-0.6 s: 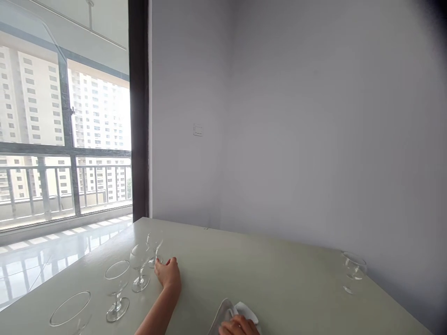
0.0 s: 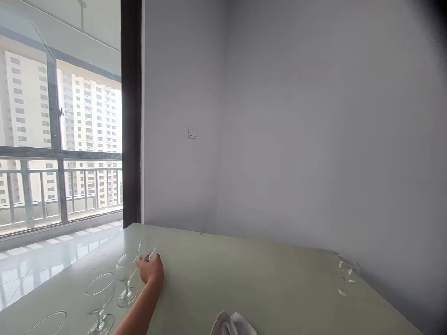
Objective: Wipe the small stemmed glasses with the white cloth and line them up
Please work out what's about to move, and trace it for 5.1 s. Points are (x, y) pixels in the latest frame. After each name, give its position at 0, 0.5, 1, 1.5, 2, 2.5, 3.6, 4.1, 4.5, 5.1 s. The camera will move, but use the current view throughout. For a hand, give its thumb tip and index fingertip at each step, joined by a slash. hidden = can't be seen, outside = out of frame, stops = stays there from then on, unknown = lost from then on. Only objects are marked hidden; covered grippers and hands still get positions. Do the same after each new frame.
white cloth: hidden (261, 307) (264, 306) (259, 314) (253, 319) (250, 319) (258, 324) (256, 319) (243, 332) (243, 331)
small stemmed glass: (147, 252) (211, 254) (237, 280) (243, 292) (244, 300) (243, 307) (249, 306) (251, 311) (236, 328) (236, 329)
left hand: (156, 252)/(148, 253) (211, 262)/(209, 260) (228, 284)/(230, 273) (231, 289)/(236, 278) (222, 297)/(236, 284) (225, 298)/(239, 288) (244, 312)/(243, 289) (242, 321)/(243, 294) outside/(228, 332) outside/(218, 331)

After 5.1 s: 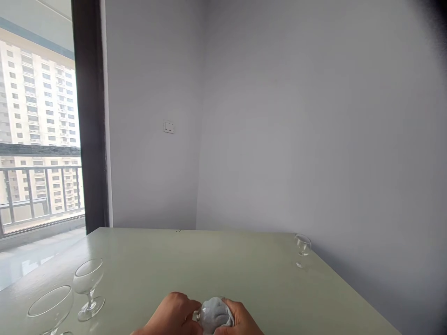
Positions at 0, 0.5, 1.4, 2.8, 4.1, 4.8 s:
white cloth: (216, 315) (216, 316) (218, 333) outside (218, 326) outside
small stemmed glass: (210, 315) (211, 309) (216, 304) (217, 307) (215, 303) (218, 311)
left hand: (207, 332)/(193, 322) (211, 326)/(205, 309) (211, 318)/(211, 293) (212, 319)/(212, 293) (204, 309)/(212, 291) (210, 321)/(211, 297)
right hand: outside/(212, 318) outside/(211, 318) (220, 323)/(216, 311) (218, 324)/(216, 310) (218, 330)/(214, 318) (219, 331)/(216, 319)

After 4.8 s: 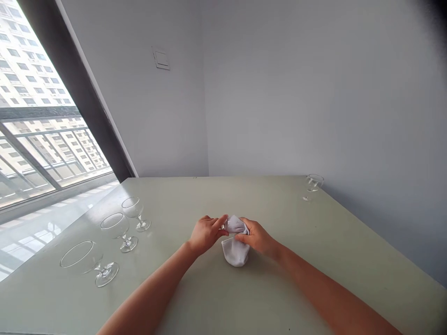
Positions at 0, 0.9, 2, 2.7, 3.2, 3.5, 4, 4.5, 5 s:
white cloth: (236, 243) (234, 242) (234, 241) (237, 244) (267, 204) (234, 216) (227, 214) (219, 205) (220, 225)
small stemmed glass: (233, 226) (233, 225) (234, 225) (233, 225) (229, 221) (228, 223) (221, 213) (207, 205) (214, 208)
left hand: (227, 231)/(227, 219) (227, 232)/(228, 220) (225, 228)/(227, 217) (225, 229)/(227, 224) (223, 225)/(225, 234) (229, 234)/(223, 240) (222, 217)/(221, 209) (203, 208)/(218, 204) (212, 210)/(218, 208)
right hand: (235, 236)/(232, 230) (234, 233)/(233, 230) (234, 228)/(233, 227) (237, 234)/(236, 229) (270, 209)/(262, 201) (237, 238)/(225, 231) (236, 200)/(225, 199) (217, 221)/(205, 213) (222, 235)/(215, 241)

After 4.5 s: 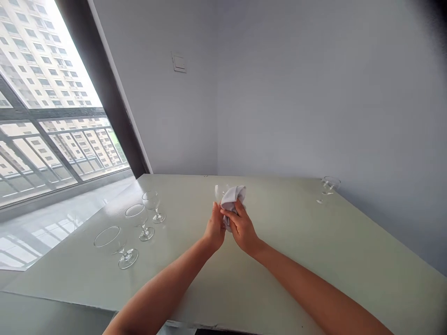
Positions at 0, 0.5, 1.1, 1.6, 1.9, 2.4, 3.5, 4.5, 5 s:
white cloth: (233, 201) (233, 221) (230, 218) (243, 227) (240, 227) (251, 254) (260, 261) (254, 260) (257, 265)
small stemmed glass: (221, 200) (227, 204) (220, 200) (213, 200) (219, 211) (230, 207) (309, 188) stops
left hand: (217, 203)/(231, 200) (226, 205)/(231, 204) (227, 206)/(225, 201) (229, 205)/(230, 205) (234, 212)/(229, 207) (236, 214)/(232, 210) (253, 244)/(254, 239) (169, 209)/(161, 209) (168, 202)/(163, 202)
right hand: (231, 216)/(220, 207) (235, 230)/(229, 235) (231, 229)/(226, 218) (242, 212)/(234, 216) (240, 219)/(233, 219) (239, 225)/(237, 222) (299, 193)/(302, 193) (250, 222)/(250, 225) (247, 246)/(243, 249)

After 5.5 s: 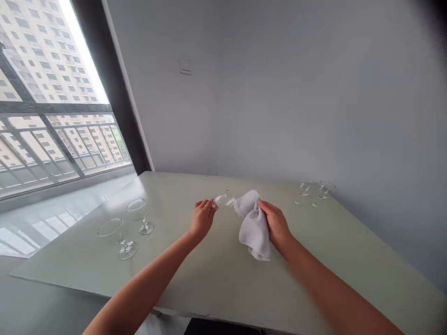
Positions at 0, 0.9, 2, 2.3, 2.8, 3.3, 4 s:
white cloth: (253, 224) (239, 241) (248, 250) (243, 252) (244, 243) (263, 216) (258, 211)
small stemmed glass: (223, 200) (240, 220) (247, 227) (239, 232) (242, 226) (234, 218) (247, 221)
left hand: (215, 207)/(215, 204) (230, 221)/(232, 215) (234, 231)/(234, 226) (229, 234)/(222, 240) (232, 229)/(234, 229) (229, 225)/(231, 234) (238, 227)/(238, 221)
right hand: (257, 202)/(259, 213) (243, 237)/(237, 223) (251, 232)/(248, 232) (246, 248)/(248, 245) (247, 245)/(241, 236) (274, 221)/(261, 207) (257, 201)/(260, 212)

